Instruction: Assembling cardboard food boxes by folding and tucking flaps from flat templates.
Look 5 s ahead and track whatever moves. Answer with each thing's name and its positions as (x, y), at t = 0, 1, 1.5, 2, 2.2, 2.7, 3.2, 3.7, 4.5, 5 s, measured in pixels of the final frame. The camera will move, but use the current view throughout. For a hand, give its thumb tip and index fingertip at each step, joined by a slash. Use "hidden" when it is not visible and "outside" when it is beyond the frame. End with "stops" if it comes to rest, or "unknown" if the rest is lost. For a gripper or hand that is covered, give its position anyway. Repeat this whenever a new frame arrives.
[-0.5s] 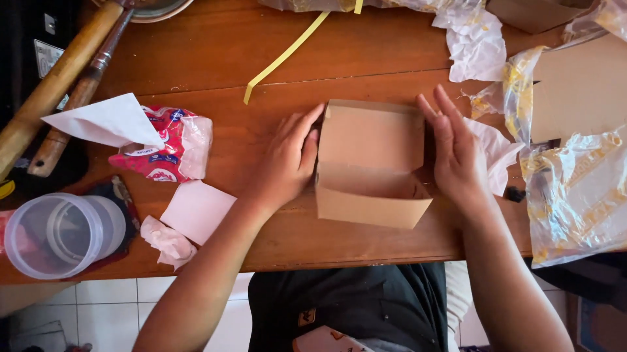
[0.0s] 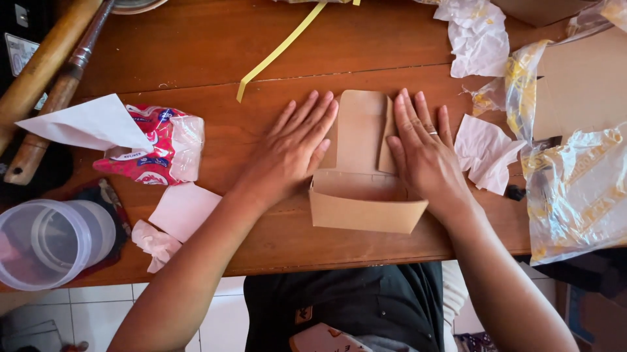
brown cardboard food box: (365, 168) (364, 165) (360, 167) (340, 168) (366, 169) (367, 154) (374, 155) outside outside outside
left hand: (326, 143)/(339, 106) (338, 126)/(351, 93) (336, 134)/(336, 96) (324, 120)/(316, 96) (321, 150)/(320, 119) (318, 149)/(315, 148) (311, 145)/(315, 119) (352, 16)/outside outside outside
right hand: (391, 140)/(398, 98) (390, 134)/(382, 97) (386, 133)/(383, 84) (374, 157)/(383, 111) (410, 150)/(406, 145) (400, 142)/(406, 150) (428, 127)/(418, 117) outside outside outside

